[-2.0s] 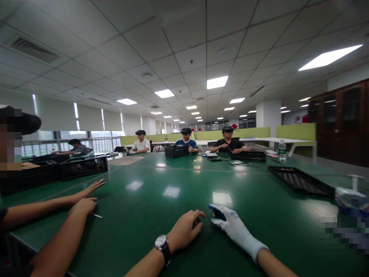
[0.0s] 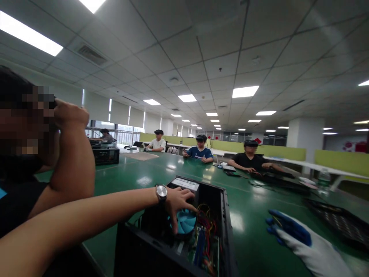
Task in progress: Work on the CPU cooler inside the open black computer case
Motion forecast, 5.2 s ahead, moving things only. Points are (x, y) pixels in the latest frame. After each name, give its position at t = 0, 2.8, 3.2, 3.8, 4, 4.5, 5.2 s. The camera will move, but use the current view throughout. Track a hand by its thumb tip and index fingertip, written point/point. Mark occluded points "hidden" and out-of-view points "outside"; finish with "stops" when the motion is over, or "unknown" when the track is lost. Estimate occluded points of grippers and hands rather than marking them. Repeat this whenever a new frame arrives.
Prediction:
black computer case with teal fan: (180, 231) (159, 246) (141, 248) (117, 185) stops
left hand: (180, 238)/(199, 214) (172, 272)/(163, 257) outside/(175, 257) (186, 207)/(194, 201) (185, 209)/(191, 206) (197, 221)/(203, 219) (191, 218)/(197, 217)

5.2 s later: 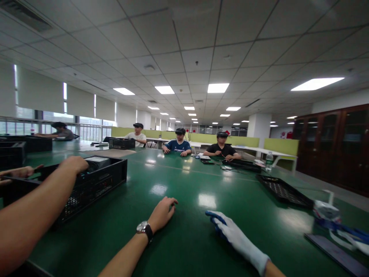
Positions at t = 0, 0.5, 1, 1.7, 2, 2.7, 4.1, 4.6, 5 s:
left hand: (173, 207)/(178, 204) (172, 207)/(177, 204) (172, 208)/(177, 206) (173, 210)/(177, 209) (174, 211)/(178, 210) (174, 212)/(178, 211) (173, 216)/(179, 196) stops
right hand: (217, 219)/(212, 212) (213, 229)/(209, 216) (212, 228)/(210, 214) (209, 228)/(207, 216) (208, 228)/(205, 218) (207, 233)/(202, 219) (201, 236)/(195, 221) (200, 233)/(196, 220) (195, 237)/(190, 223)

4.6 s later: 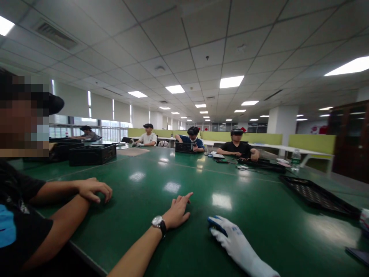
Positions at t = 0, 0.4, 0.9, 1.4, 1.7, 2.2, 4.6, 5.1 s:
black computer case with dark fan: (184, 148) (184, 148) (184, 148) (184, 148) (184, 148) (203, 163) (180, 220) (167, 236)
left hand: (187, 215)/(192, 193) (188, 216)/(193, 196) (188, 215)/(194, 197) (188, 216)/(196, 201) (192, 189)/(195, 181) (201, 165)/(198, 161) (171, 225)/(203, 208) (209, 269)/(200, 250)
right hand: (215, 233)/(210, 220) (209, 237)/(204, 223) (215, 235)/(204, 220) (218, 233)/(204, 220) (221, 238)/(204, 227) unknown

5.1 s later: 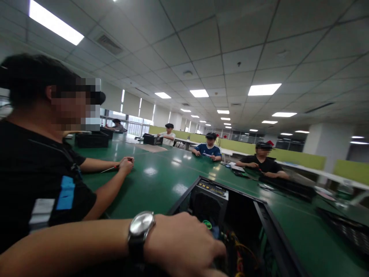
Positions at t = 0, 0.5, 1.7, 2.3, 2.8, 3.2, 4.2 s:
black computer case with dark fan: (225, 235) (183, 211) (171, 178) stops
small silver metal piece: hidden hidden (224, 231) (218, 235) (214, 238) (210, 241) hidden
left hand: outside/(216, 261) (211, 237)/(192, 219) (225, 228)/(218, 235) (215, 223)/(214, 229) (214, 227)/(220, 230) (218, 235)/(222, 239) (216, 233)/(220, 219)

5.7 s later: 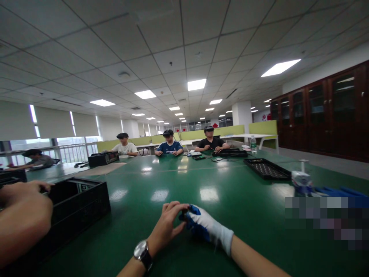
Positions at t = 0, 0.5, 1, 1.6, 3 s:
right hand: (186, 212)/(182, 210) (183, 214)/(181, 210) (183, 215)/(180, 210) (183, 220)/(179, 214) (184, 209)/(181, 206)

